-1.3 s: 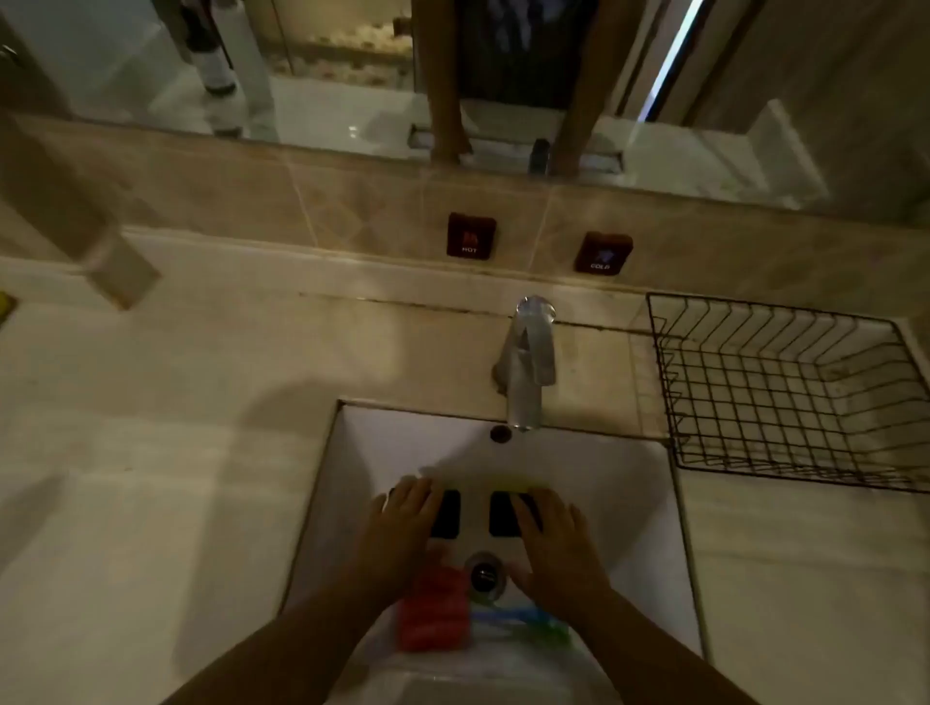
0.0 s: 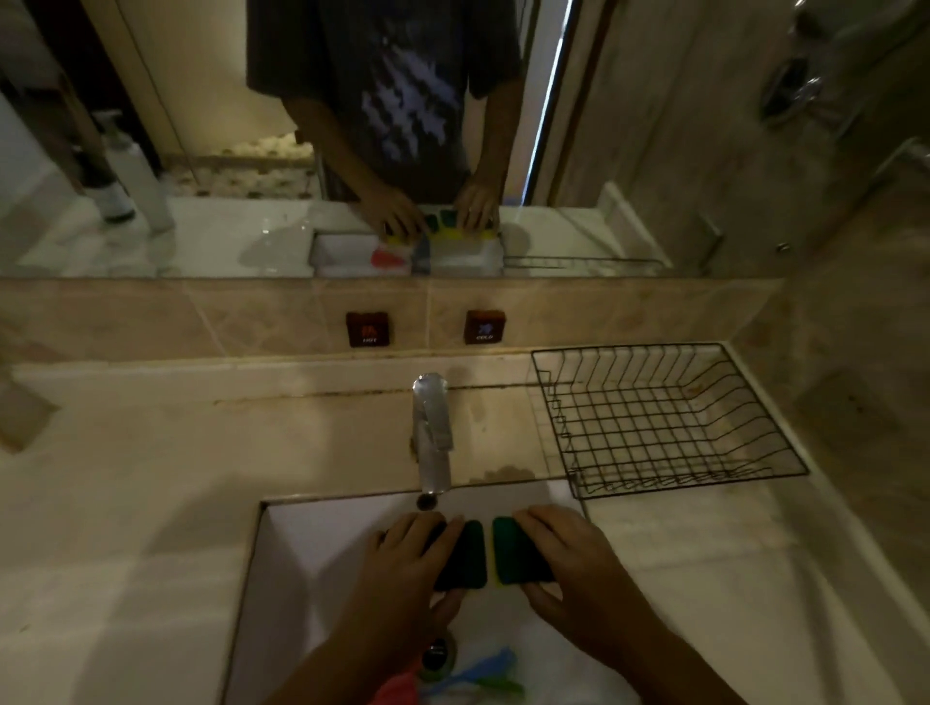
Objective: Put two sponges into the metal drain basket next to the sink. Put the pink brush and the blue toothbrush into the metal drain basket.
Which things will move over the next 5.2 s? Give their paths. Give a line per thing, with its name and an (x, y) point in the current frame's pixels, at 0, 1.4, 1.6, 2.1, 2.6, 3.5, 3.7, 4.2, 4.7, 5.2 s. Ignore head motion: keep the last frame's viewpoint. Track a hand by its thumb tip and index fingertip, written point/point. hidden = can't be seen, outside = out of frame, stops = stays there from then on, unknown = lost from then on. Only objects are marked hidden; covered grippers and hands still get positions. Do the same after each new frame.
green and yellow sponge: (449, 555) (578, 401) (576, 396) (567, 399) (573, 393) (581, 396) stops
green and yellow sponge: (526, 549) (631, 401) (624, 397) (622, 396) (622, 392) (638, 395) stops
pink sponge brush with green handle: (443, 680) (443, 680) (443, 680) (443, 680) (443, 680) (443, 680) (443, 680) (443, 680) (443, 680) (428, 652)
left hand: (464, 601)/(463, 529) (599, 407)/(592, 375) (586, 402)/(589, 370) (581, 413)/(587, 380) (593, 410)/(599, 376) (492, 540)/(487, 493) (445, 586)/(439, 545) (413, 692)/(412, 688) (451, 697)/(453, 673) (454, 693)/(454, 681)
right hand: (519, 582)/(516, 514) (637, 417)/(631, 379) (627, 415)/(619, 372) (627, 410)/(623, 371) (642, 413)/(630, 373) (526, 547)/(520, 508) (485, 592)/(483, 552) (461, 670)/(457, 639) (465, 703)/(458, 698) (457, 662)/(457, 668)

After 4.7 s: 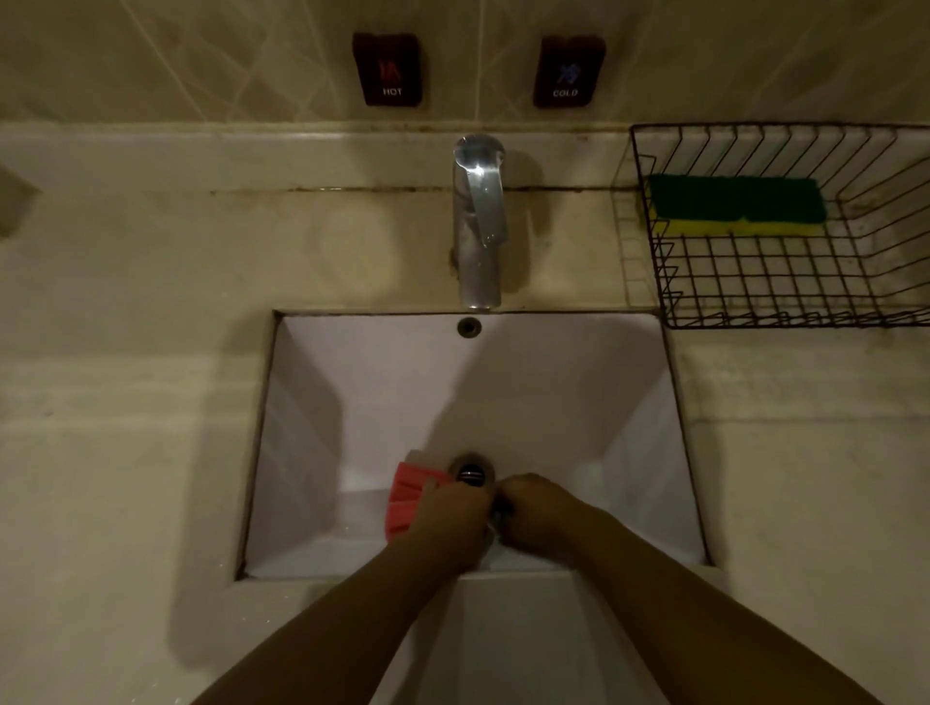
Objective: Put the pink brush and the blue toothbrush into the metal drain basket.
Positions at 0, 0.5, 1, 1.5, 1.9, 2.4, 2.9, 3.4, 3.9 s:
pink sponge brush with green handle: (443, 484) (463, 476) (501, 428) (582, 333) (679, 238) (798, 216) (733, 243) (721, 259) (735, 249)
pink sponge brush with blue handle: (421, 520) (465, 514) (486, 496) (582, 449) (797, 318) outside (870, 233) (824, 256) (866, 234)
left hand: (488, 518)/(491, 497) (491, 516)/(491, 505) (536, 468)/(532, 473) (649, 381)/(627, 385) (787, 287)/(764, 300) (862, 252)/(843, 269) (804, 260)/(813, 261) (766, 282)/(767, 278) (796, 269)/(792, 267)
right hand: (501, 523)/(494, 518) (496, 488)/(495, 493) (534, 430)/(542, 449) (634, 335)/(653, 373) (741, 242)/(743, 274) (848, 221)/(868, 243) (779, 237)/(768, 237) (767, 252)/(755, 258) (780, 234)/(764, 235)

